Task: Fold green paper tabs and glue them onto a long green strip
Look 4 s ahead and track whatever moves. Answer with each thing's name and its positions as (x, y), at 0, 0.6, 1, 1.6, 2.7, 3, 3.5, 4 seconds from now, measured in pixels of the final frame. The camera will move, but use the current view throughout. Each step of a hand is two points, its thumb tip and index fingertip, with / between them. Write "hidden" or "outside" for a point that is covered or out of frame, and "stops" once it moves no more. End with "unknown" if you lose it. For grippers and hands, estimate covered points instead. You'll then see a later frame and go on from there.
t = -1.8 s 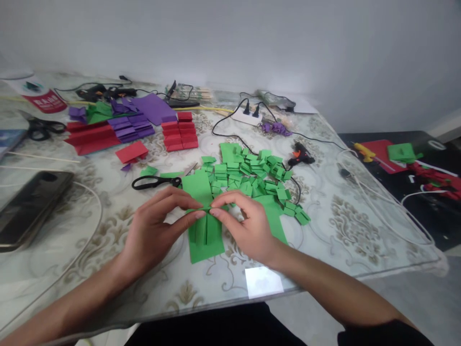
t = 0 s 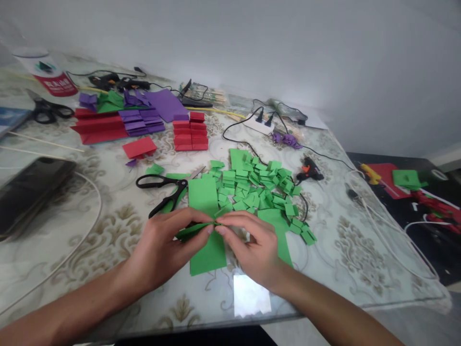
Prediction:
creased green paper piece: (197, 230) (196, 232) (203, 227) (207, 219) (210, 217) (211, 224) (212, 232) (212, 242)
left hand: (209, 228)/(212, 225) (209, 230)/(210, 229) (212, 223)/(210, 225) (207, 226)/(211, 211) (204, 217)/(206, 209) (203, 218)/(207, 214) (208, 221)/(210, 223) (211, 220)/(211, 221)
right hand: (221, 226)/(217, 225) (224, 231)/(218, 232) (228, 224)/(222, 219) (223, 214)/(222, 200) (220, 219)/(216, 202) (222, 223)/(211, 207) (217, 219)/(213, 220) (216, 221)/(212, 217)

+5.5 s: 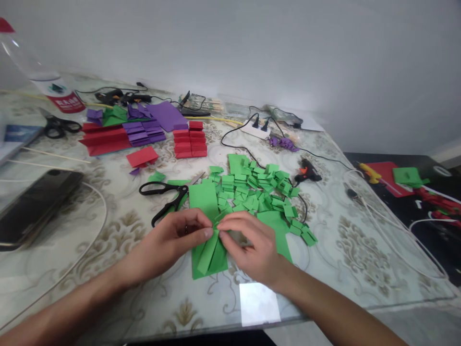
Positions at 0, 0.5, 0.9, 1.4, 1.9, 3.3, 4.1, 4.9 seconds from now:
creased green paper piece: (211, 251) (211, 249) (211, 249) (210, 252) (213, 251) (213, 260) (217, 262) (217, 257)
left hand: (213, 230)/(213, 237) (213, 229)/(211, 237) (213, 228)/(210, 236) (214, 231)/(210, 238) (211, 230)/(210, 238) (203, 256)/(210, 253) (202, 256)/(214, 245) (214, 233)/(211, 239)
right hand: (225, 230)/(217, 231) (227, 228)/(218, 231) (225, 231)/(217, 232) (224, 234)/(217, 234) (224, 229)/(218, 224) (213, 237)/(209, 230) (215, 236)/(209, 233) (217, 233)/(214, 227)

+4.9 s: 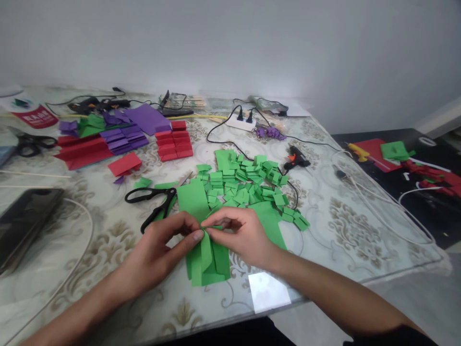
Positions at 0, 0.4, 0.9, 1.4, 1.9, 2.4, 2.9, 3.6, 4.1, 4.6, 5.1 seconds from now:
creased green paper piece: (206, 256) (205, 255) (203, 255) (207, 252) (205, 257) (200, 254) (201, 255) (202, 256) (198, 253) (200, 246) (198, 238)
left hand: (202, 232)/(200, 239) (201, 229)/(202, 234) (199, 229)/(200, 237) (197, 225)/(198, 239) (198, 230)/(199, 241) (200, 232)/(205, 230) (201, 235)/(205, 239) (199, 239)/(201, 243) (196, 230)/(195, 242) (195, 227)/(196, 227) (189, 221)/(186, 227)
right hand: (204, 232)/(201, 226) (202, 237)/(209, 222) (199, 242)/(208, 224) (204, 230)/(206, 222) (201, 236)/(203, 225) (211, 227)/(205, 229) (213, 231)/(205, 234) (215, 233)/(209, 231) (208, 228)/(207, 218) (209, 223)/(208, 221) (194, 259)/(199, 234)

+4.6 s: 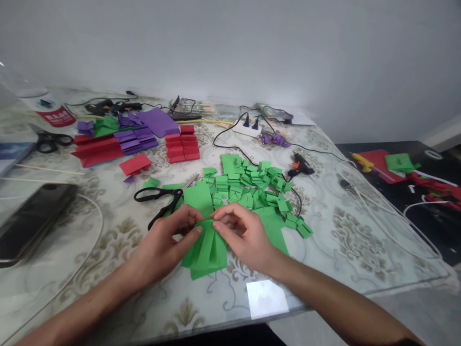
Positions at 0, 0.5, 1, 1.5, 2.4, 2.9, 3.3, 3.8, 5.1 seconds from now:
creased green paper piece: (206, 246) (203, 239) (203, 232) (208, 232) (212, 241) (212, 244) (211, 249) stops
left hand: (201, 228)/(202, 228) (196, 222)/(192, 227) (199, 221)/(192, 225) (201, 230)/(207, 224) (203, 227)/(205, 228) (201, 226)/(205, 222) (200, 229)/(202, 226) stops
right hand: (215, 224)/(215, 222) (199, 259)/(205, 235) (217, 236)/(205, 226) (217, 225)/(212, 227) (217, 219)/(212, 218) (210, 226)/(208, 224) (210, 230)/(208, 228) (213, 229)/(212, 227) (208, 229)/(207, 223)

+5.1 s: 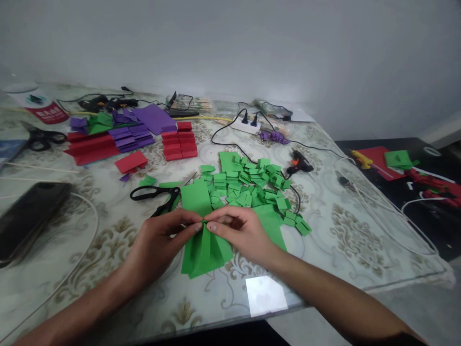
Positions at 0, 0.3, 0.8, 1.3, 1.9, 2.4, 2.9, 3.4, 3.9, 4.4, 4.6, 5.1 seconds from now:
creased green paper piece: (206, 247) (207, 247) (205, 249) (201, 241) (213, 244) (211, 238) (207, 231) (206, 228) (205, 229) (201, 226) (202, 227) (203, 237)
left hand: (200, 225)/(202, 226) (201, 226)/(206, 227) (195, 227)/(206, 227) (198, 235)/(191, 233) (204, 241)/(204, 249) (204, 234)/(208, 237) (204, 229)/(197, 226) (203, 228)/(194, 209) (202, 222)/(198, 214) (202, 228)/(191, 207) (202, 227)/(195, 202) (201, 232)/(197, 236)
right hand: (205, 228)/(204, 222) (213, 227)/(204, 217) (213, 245)/(210, 237) (205, 241)/(226, 239) (207, 229)/(217, 226) (211, 226)/(214, 218) (208, 225)/(222, 217) (207, 227)/(216, 223) (207, 228)/(217, 225) (208, 224)/(216, 207) (208, 230)/(214, 210) (205, 238)/(209, 216)

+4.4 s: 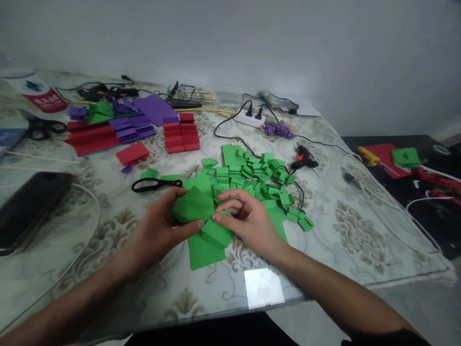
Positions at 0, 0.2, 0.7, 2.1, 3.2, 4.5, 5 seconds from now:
creased green paper piece: (204, 219) (204, 220) (205, 230) (208, 223) (209, 220) (214, 215) (211, 221)
left hand: (205, 221)/(193, 200) (204, 220)/(197, 195) (204, 225)/(199, 228) (202, 215)/(199, 222) (203, 216)/(193, 227) (204, 218)/(198, 230) (209, 220)/(211, 222)
right hand: (211, 218)/(219, 200) (211, 223)/(217, 203) (207, 231)/(211, 209) (206, 228)/(222, 196) (214, 211)/(235, 199) (212, 212)/(232, 223) (208, 219)/(222, 227)

